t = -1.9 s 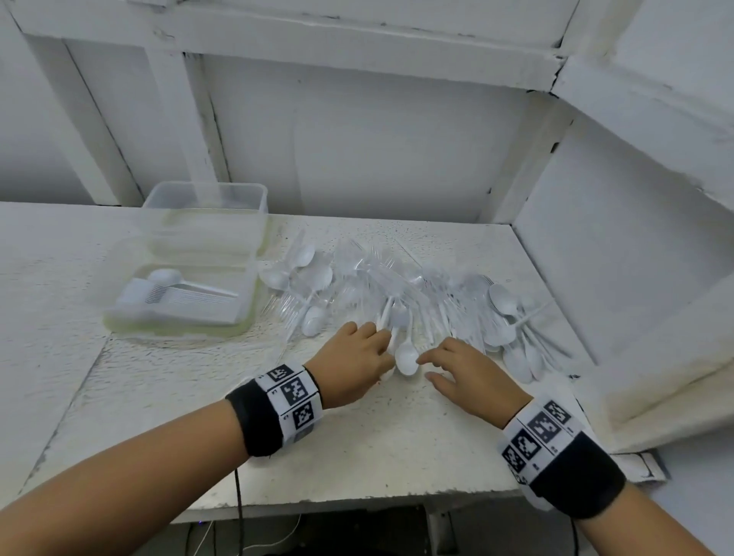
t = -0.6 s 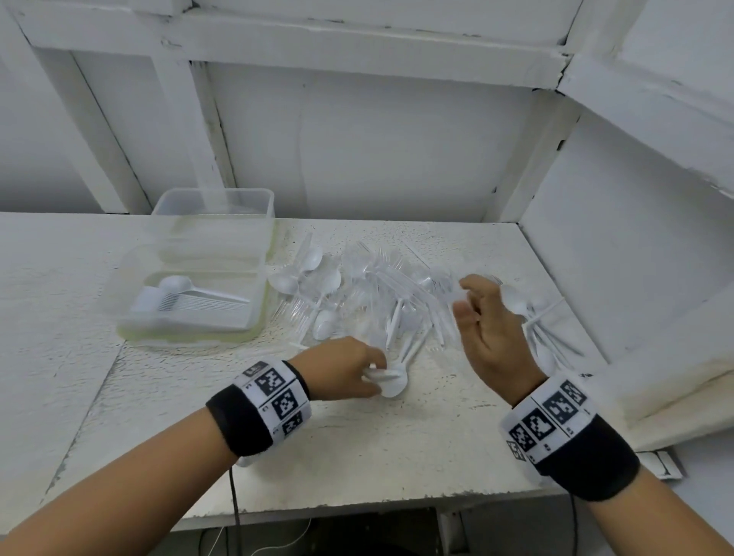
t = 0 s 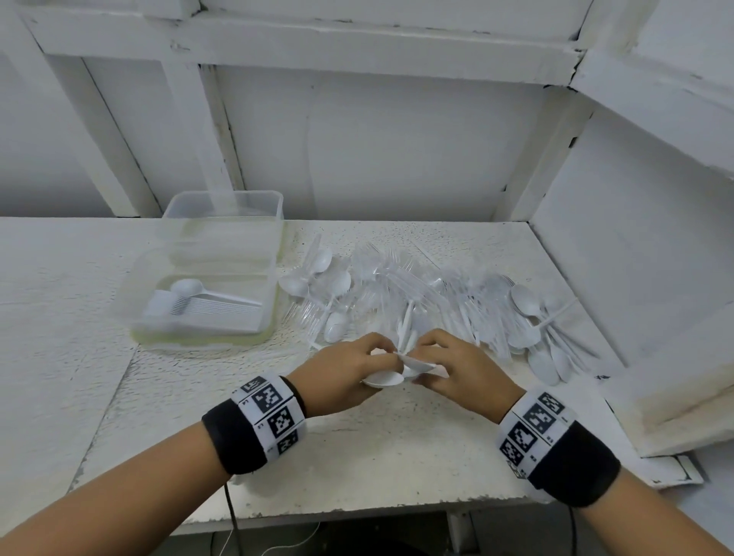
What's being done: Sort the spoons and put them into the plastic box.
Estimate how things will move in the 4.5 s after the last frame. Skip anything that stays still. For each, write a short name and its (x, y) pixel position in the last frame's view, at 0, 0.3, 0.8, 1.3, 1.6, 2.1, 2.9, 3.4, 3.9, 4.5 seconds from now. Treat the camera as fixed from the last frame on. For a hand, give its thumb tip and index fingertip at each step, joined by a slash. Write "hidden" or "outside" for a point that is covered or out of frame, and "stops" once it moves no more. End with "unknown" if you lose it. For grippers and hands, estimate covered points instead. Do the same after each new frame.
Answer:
bunch of white plastic spoons: (384, 377) (366, 335) (266, 291) (289, 304) (354, 306) (418, 331) (329, 321) (322, 321) (294, 317) (303, 310)
small bunch of white plastic spoons: (422, 366) (426, 322) (431, 281) (419, 306) (441, 317) (474, 331) (412, 292) (356, 280) (351, 296) (337, 310)
left hand: (392, 384)/(401, 376) (390, 331)/(394, 311) (259, 258)/(277, 272) (320, 293)/(319, 291) (370, 314)/(348, 321) (414, 347)/(400, 346) (350, 327)/(352, 338) (341, 326)/(339, 326) (314, 306)/(322, 317) (327, 307)/(333, 317)
right hand: (409, 377)/(400, 358) (408, 345)/(417, 340) (411, 299)/(414, 309) (409, 323)/(410, 338) (430, 333)/(427, 349) (465, 332)/(449, 336) (394, 292)/(403, 305) (342, 285)/(344, 300) (346, 307)/(341, 312) (333, 318)/(325, 331)

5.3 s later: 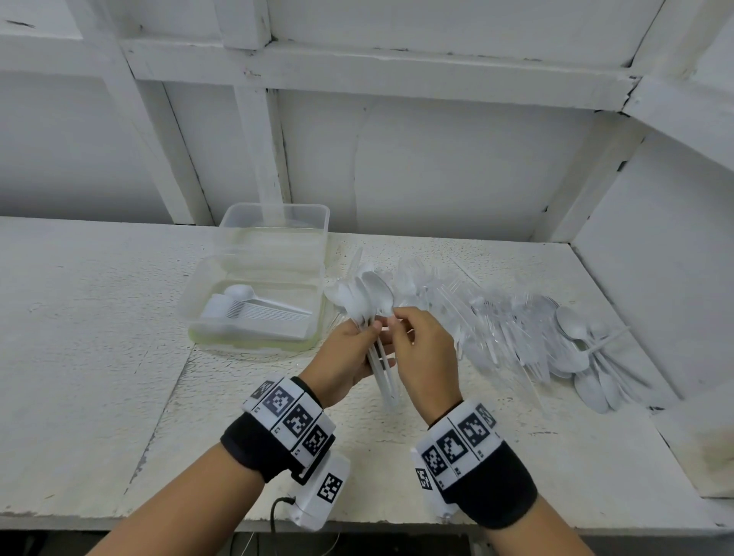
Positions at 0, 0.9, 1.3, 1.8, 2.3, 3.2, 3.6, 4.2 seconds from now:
bunch of white plastic spoons: (370, 327) (369, 321) (362, 323) (314, 284) (284, 255) (275, 280) (252, 287) (249, 301)
left hand: (381, 318)/(401, 321) (350, 282)/(380, 294) (332, 262)/(340, 271) (285, 247)/(301, 259) (238, 270)/(249, 276) (244, 290)/(246, 287) (234, 293)/(237, 297) (192, 279)/(198, 269)
right hand: (393, 313)/(389, 307) (380, 332)/(363, 304) (369, 315)/(345, 319) (337, 292)/(339, 283) (312, 256)/(316, 255) (309, 276)/(304, 277) (282, 276)/(278, 284) (272, 301)/(261, 290)

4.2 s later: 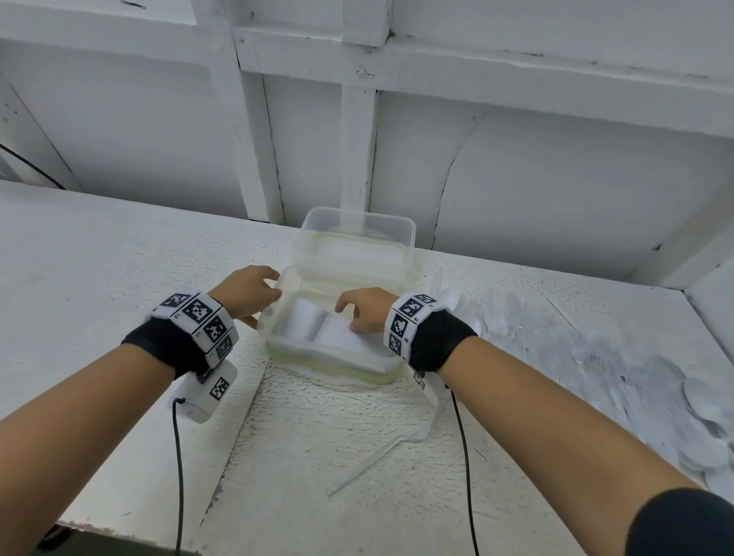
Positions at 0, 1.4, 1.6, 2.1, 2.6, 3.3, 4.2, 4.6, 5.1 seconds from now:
bunch of white plastic spoons: (330, 321) (345, 330) (345, 330) (345, 330) (345, 330) hidden hidden hidden hidden
bunch of white plastic spoons: hidden hidden hidden hidden hidden (404, 331) (483, 340) (491, 362) (438, 353)
handful of white plastic spoons: hidden hidden hidden hidden hidden (425, 324) (554, 276) (547, 320) (468, 279)
left hand: (276, 290)/(279, 277) (480, 387)/(473, 367) (487, 403)/(496, 382) (492, 410)/(475, 366) (470, 397)/(464, 371) (381, 286)/(400, 304) (491, 366)/(475, 371) (486, 385)/(479, 395) (435, 371)/(436, 384)
right hand: (353, 323)/(340, 308) (540, 427)/(525, 404) (519, 416)/(502, 383) (532, 421)/(512, 409) (544, 409)/(523, 397) (434, 324)/(440, 327) (558, 280)/(547, 282) (544, 329)/(536, 338) (475, 287)/(485, 299)

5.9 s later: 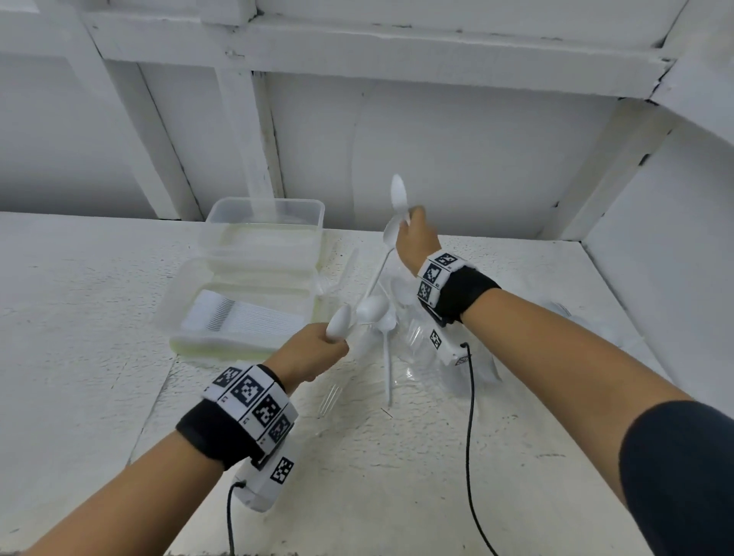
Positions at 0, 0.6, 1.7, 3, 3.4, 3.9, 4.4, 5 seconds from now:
bunch of white plastic spoons: (349, 320) (388, 330) (304, 334) (345, 307) (364, 306) (359, 325) (335, 327) (331, 343)
handful of white plastic spoons: (396, 220) (485, 242) (386, 279) (427, 273) (421, 276) (430, 270) (429, 276) (426, 282)
left hand: (346, 347)/(340, 351) (391, 362)/(379, 360) (300, 355)/(315, 358) (343, 283)/(355, 319) (361, 283)/(364, 332) (376, 308)/(369, 339) (366, 317)/(369, 337) (361, 316)/(365, 344)
right hand: (407, 219)/(407, 218) (472, 225)/(470, 231) (389, 293)/(408, 294) (400, 272)/(411, 269) (389, 272)/(389, 265) (396, 268)/(398, 259) (405, 267)/(418, 271) (403, 275)/(414, 283)

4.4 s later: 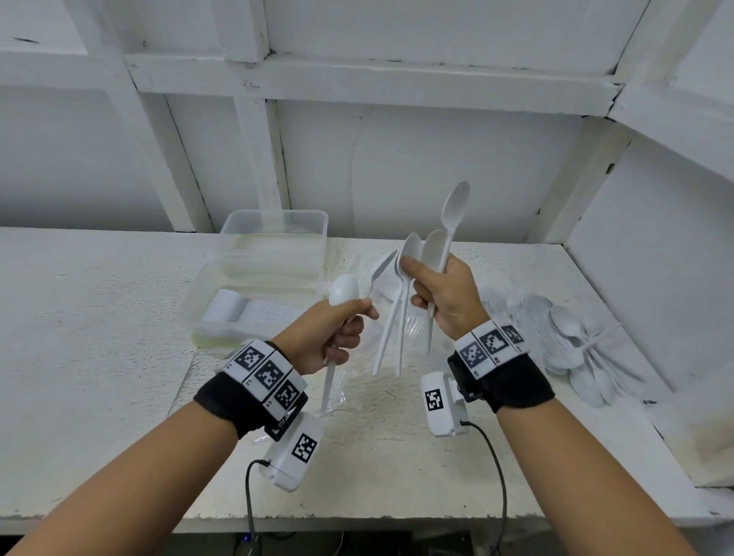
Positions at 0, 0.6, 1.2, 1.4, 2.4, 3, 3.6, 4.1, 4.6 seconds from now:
bunch of white plastic spoons: (343, 310) (340, 325) (346, 325) (361, 327) (369, 346) (351, 354) (358, 340) (351, 322) (353, 310)
handful of white plastic spoons: (423, 264) (421, 270) (416, 278) (390, 297) (400, 278) (387, 282) hidden hidden hidden
left hand: (370, 301)/(373, 317) (365, 301)/(369, 324) (356, 310)/(358, 316) (369, 311)/(380, 303) (362, 291)/(384, 303) (335, 319)/(346, 307) (346, 285)/(354, 300) (340, 280)/(343, 280) (335, 279)/(341, 291)
right hand: (403, 257)/(413, 260) (401, 264)/(411, 271) (399, 272)/(410, 273) (375, 290)/(385, 284) (379, 305)/(384, 304) (382, 300)/(383, 316) (362, 327)/(350, 309) (357, 337)/(352, 307) (365, 322)/(355, 298)

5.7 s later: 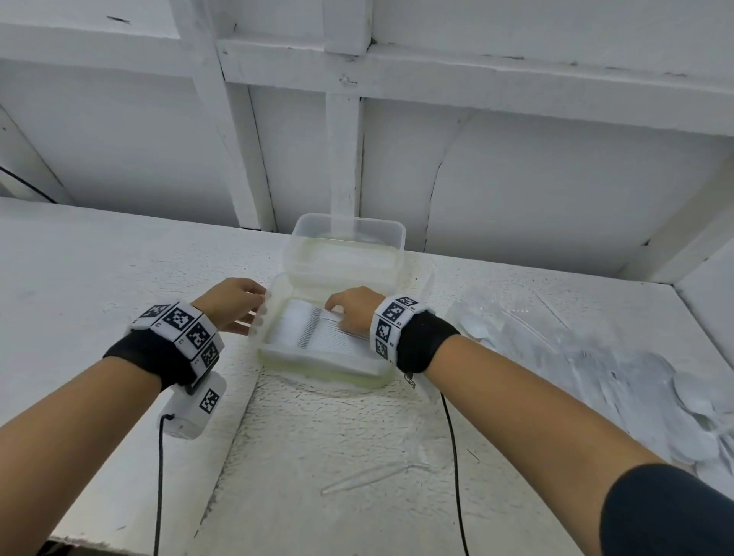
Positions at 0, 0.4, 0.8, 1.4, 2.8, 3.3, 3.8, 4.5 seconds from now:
bunch of white plastic spoons: (327, 319) (326, 320) (344, 332) stops
white plastic spoon: hidden hidden hidden hidden (462, 302) (486, 301) (540, 370) (532, 373)
white plastic spoon: hidden hidden hidden hidden (496, 379) (599, 319) (603, 368) (564, 374)
left hand: (261, 301)/(270, 302) (260, 302)/(269, 303) (297, 248)/(308, 247) (480, 307)/(478, 307) (440, 272)/(443, 270) (472, 295)/(481, 291) (529, 357)/(542, 370) (512, 364)/(530, 372)
right hand: (344, 318)/(328, 307) (341, 314)/(333, 301) (379, 287)/(370, 278) (572, 359)/(556, 351) (499, 373)/(488, 361) (608, 305)/(608, 311) (579, 360)/(581, 353) (575, 358)/(561, 374)

